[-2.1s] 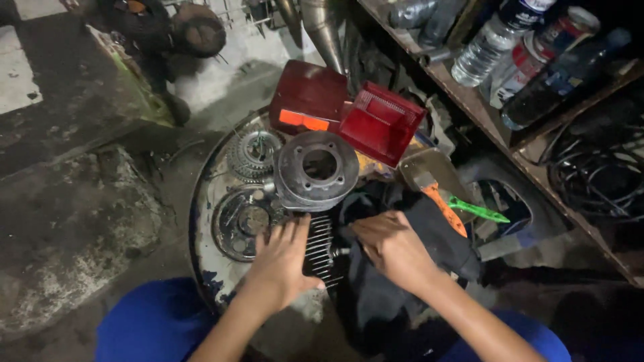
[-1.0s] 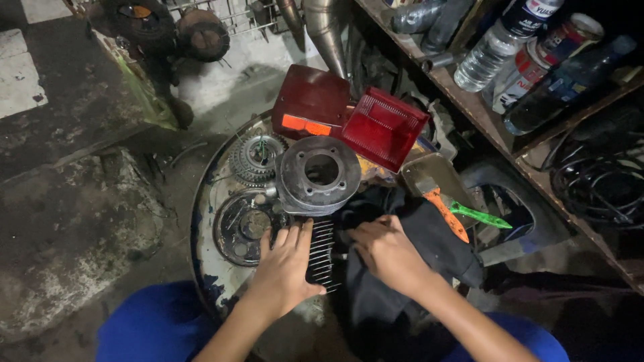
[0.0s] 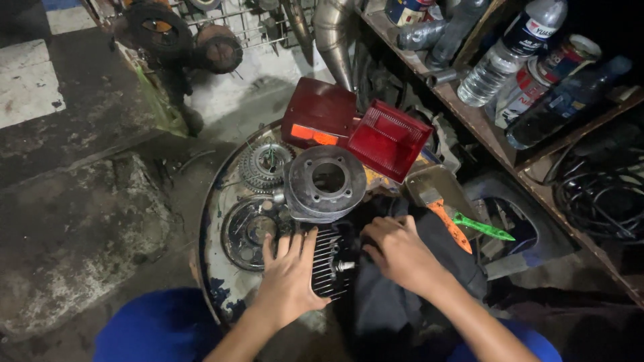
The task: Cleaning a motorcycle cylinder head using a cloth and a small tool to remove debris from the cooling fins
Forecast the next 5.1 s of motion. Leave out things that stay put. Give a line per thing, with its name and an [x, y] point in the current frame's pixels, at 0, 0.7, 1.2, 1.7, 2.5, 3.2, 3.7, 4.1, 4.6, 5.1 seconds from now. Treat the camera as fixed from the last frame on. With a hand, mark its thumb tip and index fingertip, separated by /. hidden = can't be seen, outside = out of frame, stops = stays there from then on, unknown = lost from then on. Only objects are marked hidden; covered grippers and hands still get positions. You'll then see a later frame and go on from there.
right hand: [367, 249]/[367, 244] [352, 262]/[352, 263] [351, 250]/[360, 255] [345, 254]/[348, 253] [351, 255]/[360, 260] [341, 261]/[353, 266] [347, 262]/[348, 270] [354, 258]/[342, 263] [351, 273]/[335, 273] [350, 267]/[339, 272]

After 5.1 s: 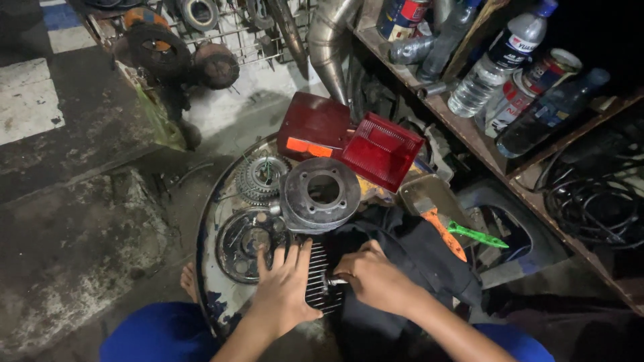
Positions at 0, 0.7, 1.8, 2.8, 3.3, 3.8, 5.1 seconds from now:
left hand: [320, 316]/[309, 242] [320, 317]/[308, 241] [309, 317]/[296, 247] [309, 317]/[297, 254] [308, 320]/[298, 257] [310, 316]/[299, 251] [306, 317]/[299, 258]
right hand: [347, 277]/[336, 281] [346, 273]/[336, 276] [342, 291]/[330, 279] [325, 298]/[321, 292] [337, 306]/[335, 298] [331, 299]/[326, 289] [331, 312]/[336, 308]

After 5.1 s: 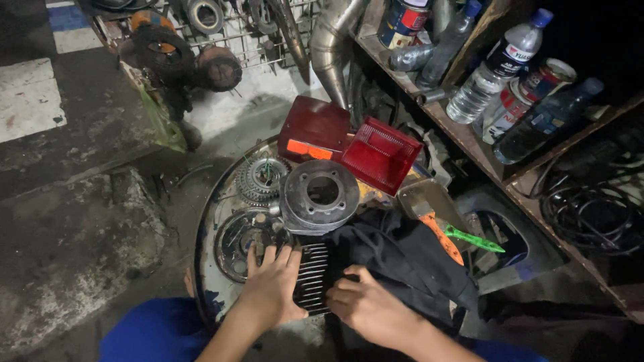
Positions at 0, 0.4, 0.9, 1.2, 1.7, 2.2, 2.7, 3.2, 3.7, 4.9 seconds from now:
black cloth: [401, 274] [399, 273] [399, 271] [400, 270] [402, 276] [399, 278] [390, 283] [398, 279] [401, 270] [396, 271]
left hand: [304, 317]/[298, 258] [307, 317]/[299, 246] [307, 317]/[300, 247] [308, 316]/[300, 248] [310, 316]/[300, 247] [313, 319]/[299, 250] [331, 309]/[301, 248] [345, 310]/[301, 247] [327, 315]/[302, 244] [329, 313]/[301, 244]
right hand: [329, 311]/[334, 308] [332, 305]/[336, 302] [336, 304]/[337, 302] [342, 304]/[340, 304] [391, 282]/[388, 282] [384, 261]/[386, 257] [406, 244]/[407, 239] [355, 274]/[353, 258] [340, 302]/[334, 299] [343, 294]/[334, 278]

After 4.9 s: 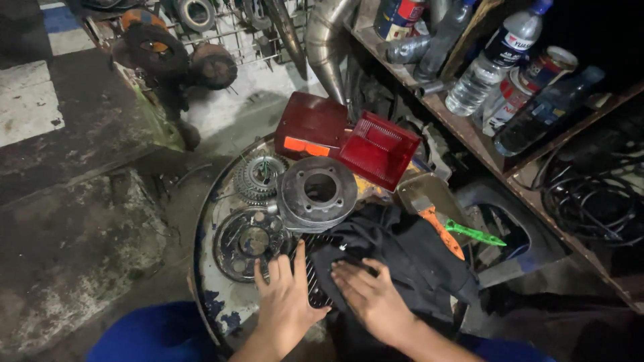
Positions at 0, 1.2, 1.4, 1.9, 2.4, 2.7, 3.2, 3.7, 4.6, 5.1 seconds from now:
left hand: [329, 311]/[299, 242] [305, 299]/[298, 244] [308, 299]/[300, 243] [308, 298]/[297, 243] [309, 295]/[294, 237] [319, 281]/[291, 234] [316, 271]/[290, 246] [298, 289]/[286, 249] [260, 284]/[283, 267] [261, 280]/[283, 261]
right hand: [342, 292]/[333, 276] [343, 330]/[328, 299] [340, 329]/[334, 284] [339, 331]/[335, 281] [329, 349]/[324, 293] [326, 343]/[321, 284] [311, 341]/[300, 291] [318, 315]/[310, 269] [316, 328]/[300, 283] [319, 325]/[309, 276]

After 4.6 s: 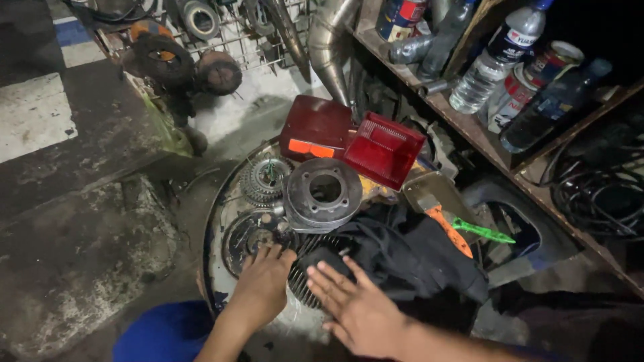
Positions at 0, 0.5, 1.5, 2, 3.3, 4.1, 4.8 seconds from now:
left hand: [268, 284]/[290, 267] [269, 281]/[290, 261] [279, 266]/[284, 243] [278, 284]/[296, 249] [277, 278]/[294, 256] [278, 281]/[294, 247] [282, 282]/[295, 255]
right hand: [324, 328]/[307, 283] [327, 325]/[316, 276] [325, 323]/[315, 275] [325, 340]/[310, 283] [326, 330]/[315, 276] [326, 343]/[309, 290] [327, 327]/[315, 276]

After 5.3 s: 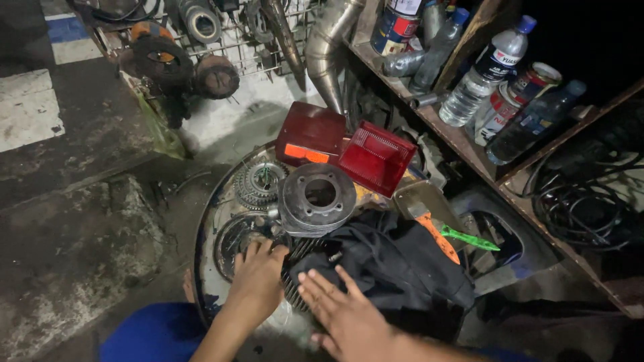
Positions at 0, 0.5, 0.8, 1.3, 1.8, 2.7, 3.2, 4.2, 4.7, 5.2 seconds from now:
left hand: [276, 286]/[284, 255] [267, 283]/[283, 251] [268, 282]/[282, 260] [269, 283]/[282, 257] [265, 283]/[279, 248] [288, 270]/[291, 250] [305, 279]/[295, 251] [290, 275]/[289, 243] [276, 278]/[281, 248] [253, 254]/[257, 229]
right hand: [314, 338]/[299, 290] [308, 338]/[297, 287] [305, 334]/[293, 283] [302, 326]/[288, 281] [306, 345]/[291, 299] [334, 345]/[324, 293] [339, 331]/[328, 282] [313, 330]/[298, 283] [316, 290]/[315, 283] [279, 312]/[284, 283]

